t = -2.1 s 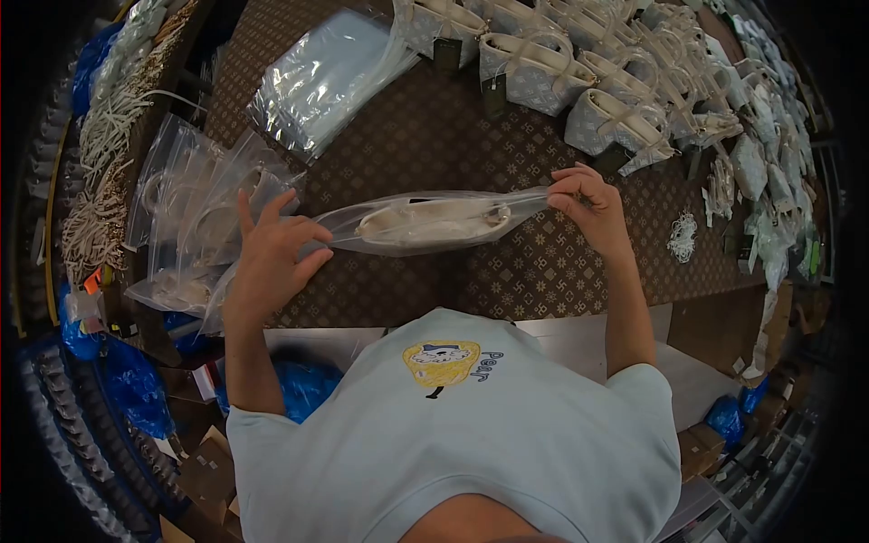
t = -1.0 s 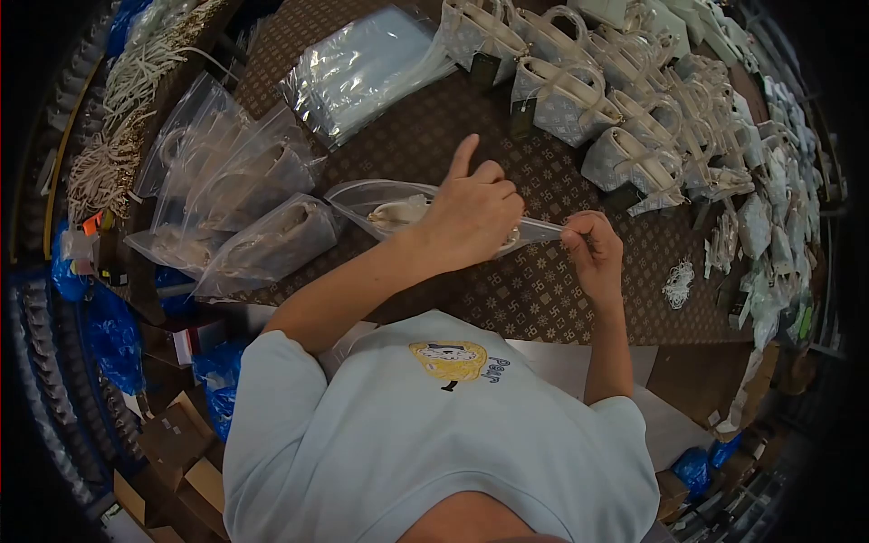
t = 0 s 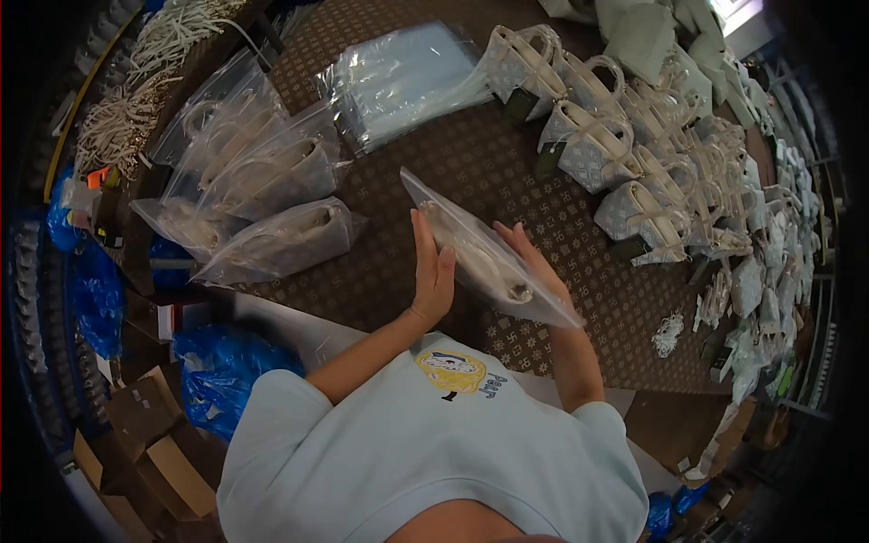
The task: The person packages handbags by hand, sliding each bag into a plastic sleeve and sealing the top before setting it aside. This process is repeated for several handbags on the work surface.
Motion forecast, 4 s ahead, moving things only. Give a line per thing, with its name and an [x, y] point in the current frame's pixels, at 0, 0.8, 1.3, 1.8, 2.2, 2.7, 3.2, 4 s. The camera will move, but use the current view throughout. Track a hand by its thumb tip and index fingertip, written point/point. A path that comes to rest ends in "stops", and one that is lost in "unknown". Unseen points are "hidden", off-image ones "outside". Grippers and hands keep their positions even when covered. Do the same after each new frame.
cream handbag in clear plastic sleeve: [482, 258] [460, 274] [473, 266] [389, 164] [376, 176] stops
white patterned handbag with dark tag: [523, 68] [523, 68] [523, 68] [523, 68] [518, 70] [490, 185] [494, 250] [505, 284]
left hand: [446, 247]/[419, 212] [436, 215]/[432, 211] [379, 222]/[376, 206] [392, 196]/[359, 139] [448, 226]/[440, 166] [435, 178]/[460, 195] [466, 244]/[469, 187] [480, 281]/[498, 259]
right hand: [525, 226]/[496, 231] [483, 250]/[486, 251] [529, 270]/[524, 241] [402, 209]/[418, 195] [537, 47]/[562, 43] [537, 220]/[517, 212] [496, 204]/[490, 184] [453, 114]/[451, 107]

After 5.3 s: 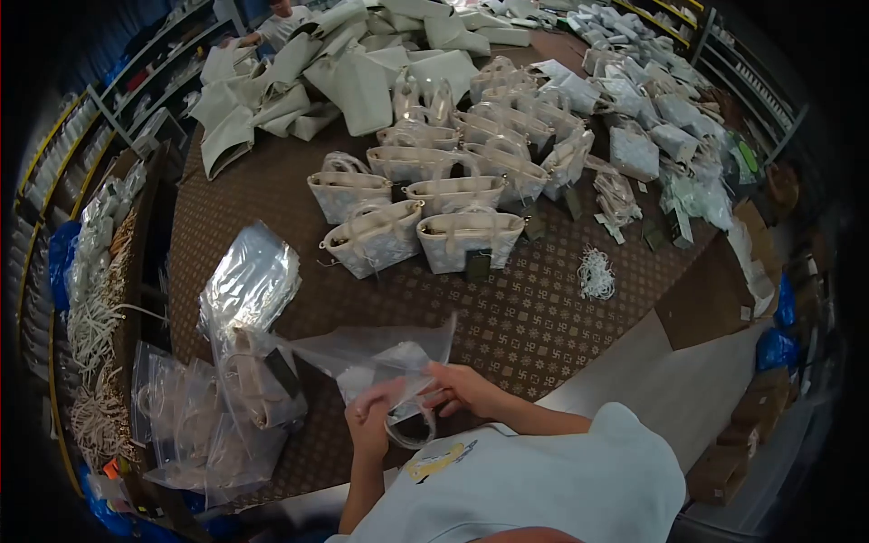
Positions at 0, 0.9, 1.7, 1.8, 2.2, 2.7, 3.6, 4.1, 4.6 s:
clear plastic zip sleeve: [380, 360] [384, 333] [383, 361] [382, 368] [379, 360] [386, 354] [359, 367] [353, 376] [363, 344]
left hand: [379, 406]/[374, 377] [312, 359]/[314, 341] [396, 347]/[388, 327] [405, 354]/[398, 328] [436, 374]/[438, 343] [386, 355]/[373, 336] [393, 388]/[393, 383] [372, 380]/[369, 378] [311, 394]/[312, 398]
right hand: [433, 367]/[426, 380] [443, 392]/[431, 392] [402, 379]/[421, 374] [398, 382]/[422, 369] [412, 379]/[422, 389] [430, 372]/[430, 379] [402, 380]/[399, 384] [397, 393]/[402, 391] [430, 321]/[437, 319]

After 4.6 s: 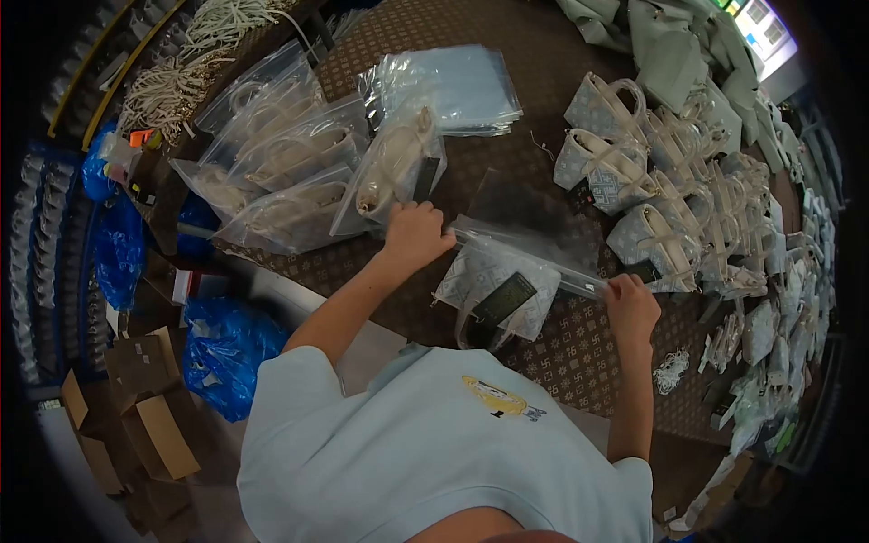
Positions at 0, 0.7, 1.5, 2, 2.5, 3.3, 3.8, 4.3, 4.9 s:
white patterned handbag with dark tag: [498, 289] [498, 289] [518, 296] [508, 301] [529, 274] [523, 275] [525, 277] [528, 278] [501, 268]
clear plastic zip sleeve: [530, 238] [526, 203] [540, 245] [523, 237] [542, 236] [517, 271] [528, 278] [524, 278] [486, 262]
left hand: [445, 229]/[439, 232] [464, 219]/[467, 223] [475, 259]/[475, 238] [453, 275]/[459, 256] [457, 244]/[467, 243] [465, 255]/[482, 228] [431, 245]/[446, 239] [431, 255]/[442, 237] [607, 300]/[605, 298]
right hand: [605, 283]/[609, 287] [574, 264]/[566, 256] [562, 306]/[573, 290] [551, 324]/[563, 309] [601, 290]/[593, 305] [592, 311]/[599, 306] [619, 308]/[627, 295] [610, 304]/[615, 300] [606, 310]/[613, 305]

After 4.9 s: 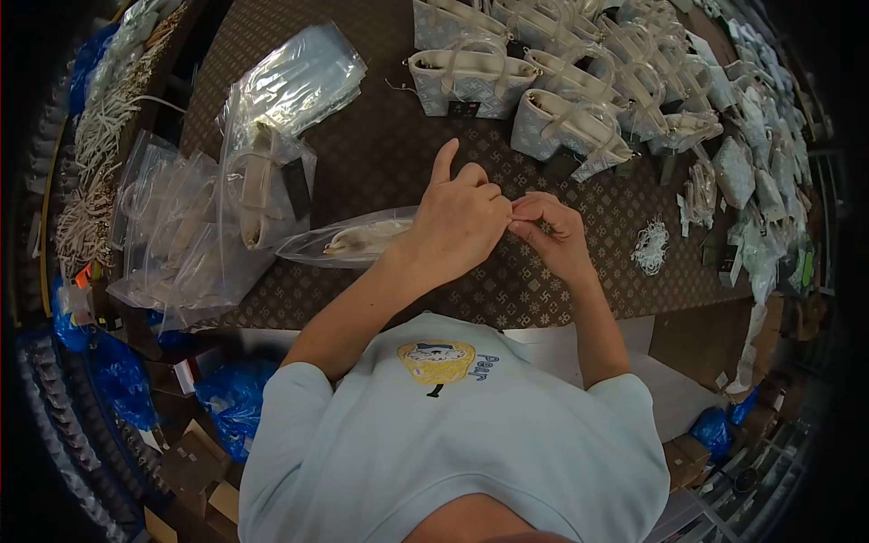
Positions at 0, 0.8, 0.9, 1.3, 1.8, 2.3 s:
white patterned handbag with dark tag: [373, 240] [432, 235] [461, 229] [404, 219] [329, 173] [323, 187]
clear plastic zip sleeve: [364, 239] [438, 232] [465, 227] [406, 215] [332, 167] [326, 181]
white patterned handbag with dark tag: [470, 83] [470, 83] [470, 83] [470, 83] [470, 83] [447, 160]
left hand: [500, 220]/[497, 218] [258, 234]/[255, 235] [238, 237]/[230, 232] [360, 260]/[334, 206] [306, 208]/[273, 183] [410, 194]/[424, 205]
right hand: [511, 228]/[515, 220] [566, 223]/[570, 219] [570, 229]/[577, 204] [440, 236]/[438, 204] [457, 62]/[477, 20] [500, 140]/[483, 149]

